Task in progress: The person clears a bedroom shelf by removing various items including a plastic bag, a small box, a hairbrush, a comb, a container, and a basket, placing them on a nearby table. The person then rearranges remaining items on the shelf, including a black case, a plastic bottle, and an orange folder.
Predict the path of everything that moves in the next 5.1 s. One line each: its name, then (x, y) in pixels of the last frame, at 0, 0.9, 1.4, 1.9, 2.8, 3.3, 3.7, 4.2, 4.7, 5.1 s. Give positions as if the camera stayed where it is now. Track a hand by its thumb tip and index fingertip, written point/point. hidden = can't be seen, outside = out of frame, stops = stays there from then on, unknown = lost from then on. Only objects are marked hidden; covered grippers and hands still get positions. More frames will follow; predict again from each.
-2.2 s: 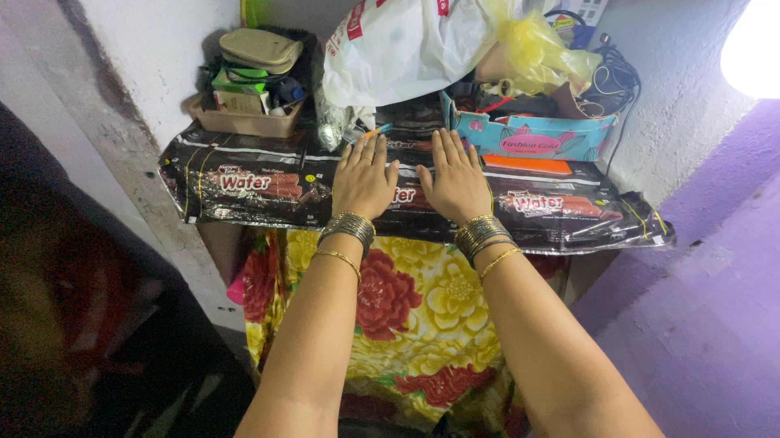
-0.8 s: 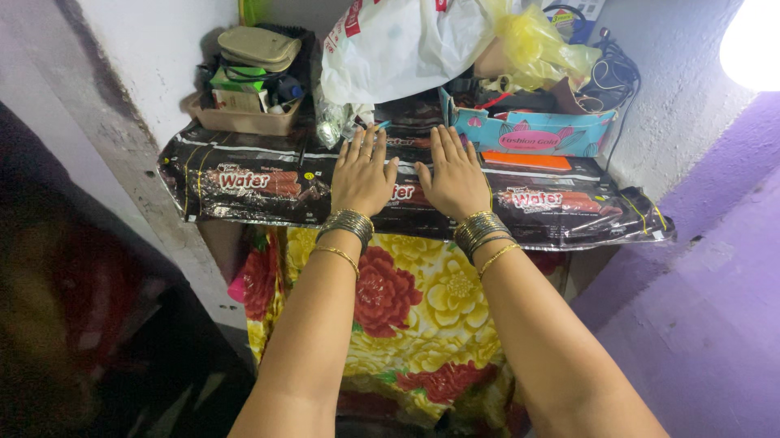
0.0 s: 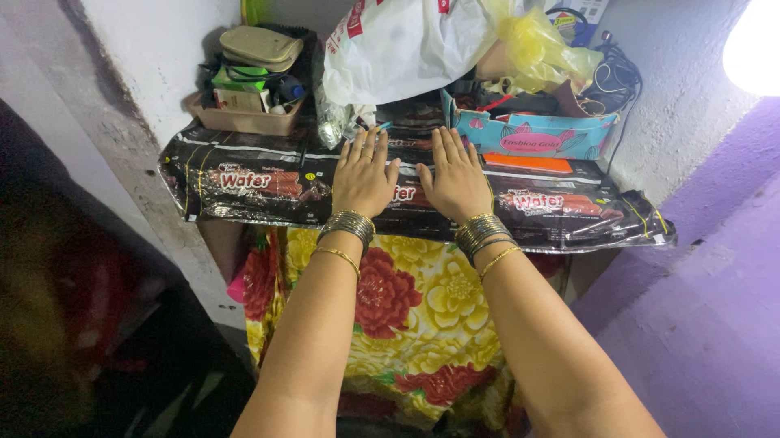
white plastic bag with red lettering: (403, 47) (403, 47) (403, 47) (403, 47) (394, 20) (405, 26) (394, 31) (375, 37) (375, 49) (391, 51)
left hand: (396, 160)/(381, 131) (397, 162)/(379, 133) (398, 158)/(376, 134) (402, 156)/(380, 128) (437, 74)/outside (455, 42)/outside (447, 16)/(452, 17) (428, 19)/(427, 3) (439, 70)/(435, 65) (385, 57)/(384, 56)
right hand: (420, 166)/(439, 129) (420, 169)/(439, 131) (420, 169)/(437, 130) (422, 173)/(420, 131) (470, 22)/outside (491, 8)/outside (494, 10)/outside (431, 53)/outside (430, 14)/(481, 4) (449, 65)/(456, 17)

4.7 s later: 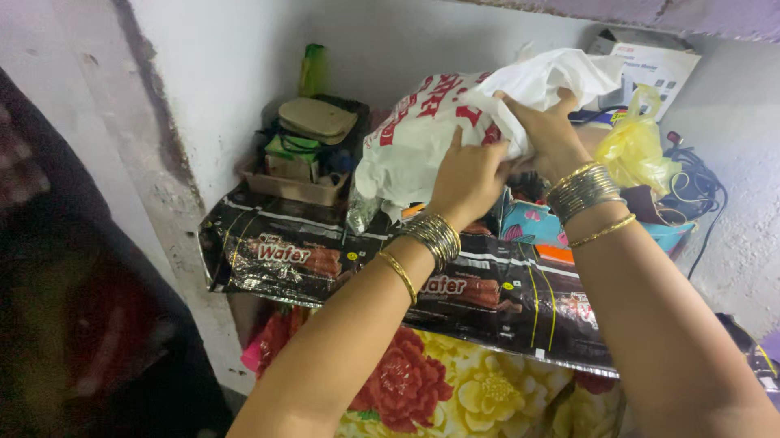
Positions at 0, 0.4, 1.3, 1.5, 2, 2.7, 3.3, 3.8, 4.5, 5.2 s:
white plastic bag with red lettering: (436, 131) (453, 135) (472, 151) (473, 148) (483, 153) (464, 183) (140, 408) outside hidden outside
left hand: (509, 164)/(504, 158) (451, 149)/(449, 146) (443, 125)/(416, 114) (443, 135)/(422, 120) (458, 152)/(440, 126) (428, 182)/(394, 173) (66, 427)/(68, 404) outside unknown
right hand: (503, 105)/(557, 97) (516, 154)/(528, 107) (526, 215)/(520, 184) (526, 214)/(530, 165) (511, 178)/(559, 145) (540, 169)/(561, 137) (272, 310)/(280, 266) outside outside outside

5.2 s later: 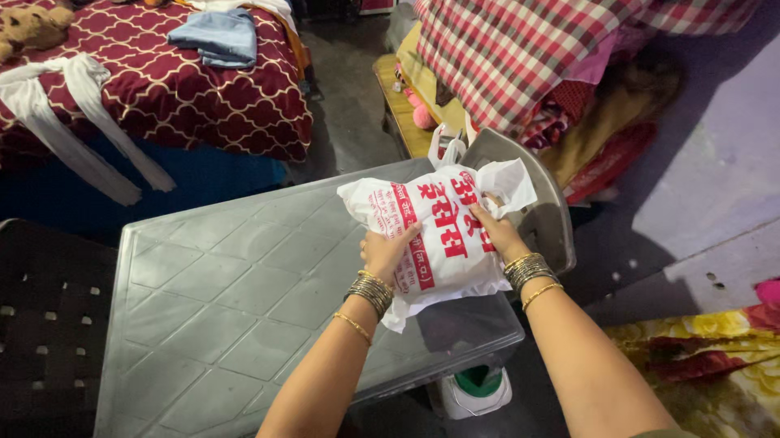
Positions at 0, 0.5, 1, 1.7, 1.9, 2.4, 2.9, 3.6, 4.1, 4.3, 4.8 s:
white plastic bag with red lettering: (433, 231) (417, 231) (404, 231) (303, 260) (246, 285) (225, 300) (219, 310) (196, 322) (196, 322) (196, 322) hidden
left hand: (420, 229)/(384, 234) (395, 228)/(351, 234) (379, 236)/(352, 246) (293, 253)/(290, 250) (221, 272)/(222, 270) (184, 285)/(152, 290) (187, 269)/(127, 269) (385, 185)/(352, 131) (568, 172)/(560, 106) (685, 178)/(696, 120) outside
right hand: (474, 208)/(473, 204) (466, 212)/(469, 211) (452, 217)/(478, 209) (366, 242)/(374, 218) (313, 270)/(323, 246) (308, 291)/(321, 271) (332, 273)/(348, 273) (454, 212)/(469, 197) (634, 214)/(656, 199) (753, 238)/outside outside

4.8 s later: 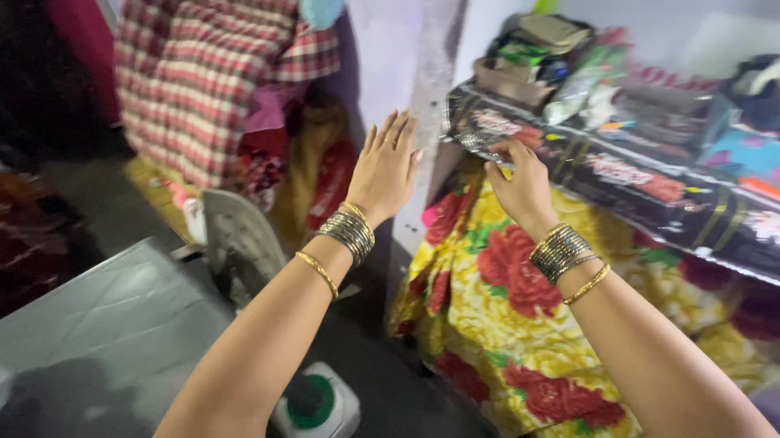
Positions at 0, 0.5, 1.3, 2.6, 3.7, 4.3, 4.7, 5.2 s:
wrapped bouquet of red roses: (587, 83) (587, 83) (612, 73) (609, 69) (486, 81) (300, 153) (168, 235) (87, 335)
small blue-white packet with pen: (613, 127) (613, 127) (639, 121) (634, 125) (561, 111) (362, 149) (241, 213) (156, 303)
left hand: (418, 153)/(413, 120) (549, 158)/(554, 126) (587, 122)/(574, 101) (578, 110)/(557, 105) (450, 147)/(430, 142) (300, 227)/(284, 219) (182, 292)/(170, 291) (127, 374)/(107, 389)
right hand: (489, 164)/(496, 149) (660, 148)/(673, 133) (614, 139)/(628, 136) (641, 132)/(642, 136) (555, 137)/(564, 136) (364, 177)/(372, 176) (251, 240)/(262, 237) (171, 325)/(181, 322)

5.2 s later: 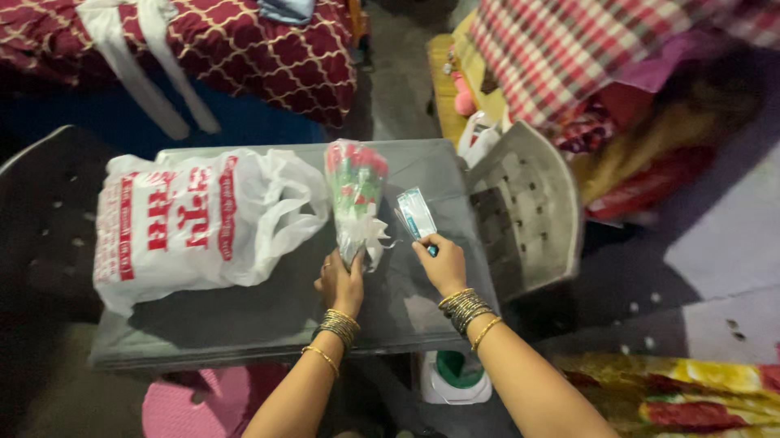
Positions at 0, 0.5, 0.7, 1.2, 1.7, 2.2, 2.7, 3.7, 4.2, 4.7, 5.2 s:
wrapped bouquet of red roses: (355, 197) (370, 207) (372, 207) (377, 189) (393, 163) (374, 161) stops
small blue-white packet with pen: (417, 215) (434, 207) (442, 199) (452, 185) (433, 199) (417, 200) (419, 196) (414, 227) stops
left hand: (361, 254)/(342, 250) (402, 258)/(388, 260) (427, 249)/(422, 249) (375, 203)/(391, 177) (405, 177)/(401, 143) (380, 179)/(374, 140) (386, 204)/(394, 171) (412, 220)/(426, 188) (501, 244)/(527, 210) (711, 333)/outside outside
right hand: (416, 244)/(422, 244) (429, 234)/(434, 235) (440, 231)/(446, 230) (446, 218)/(452, 218) (434, 228)/(436, 231) (423, 218)/(430, 221) (409, 218)/(421, 219) (465, 228)/(469, 232) (563, 261)/(568, 270) outside outside

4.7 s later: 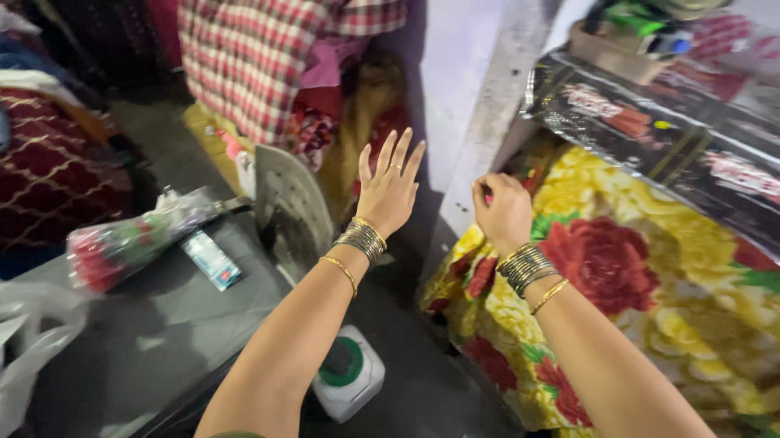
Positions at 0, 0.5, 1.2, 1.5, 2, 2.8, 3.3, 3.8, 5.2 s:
left hand: (413, 185)/(420, 142) (556, 171)/(577, 126) (639, 76)/(649, 50) (648, 44)/(658, 0) (648, 37)/(651, 3) (653, 36)/outside (625, 7)/outside (625, 3)/outside (623, 9)/outside
right hand: (473, 184)/(480, 188) (645, 154)/(652, 158) (677, 77)/(682, 72) (668, 48)/(670, 39) (664, 4)/outside outside (702, 16)/outside (686, 30)/(687, 11) (699, 7)/outside

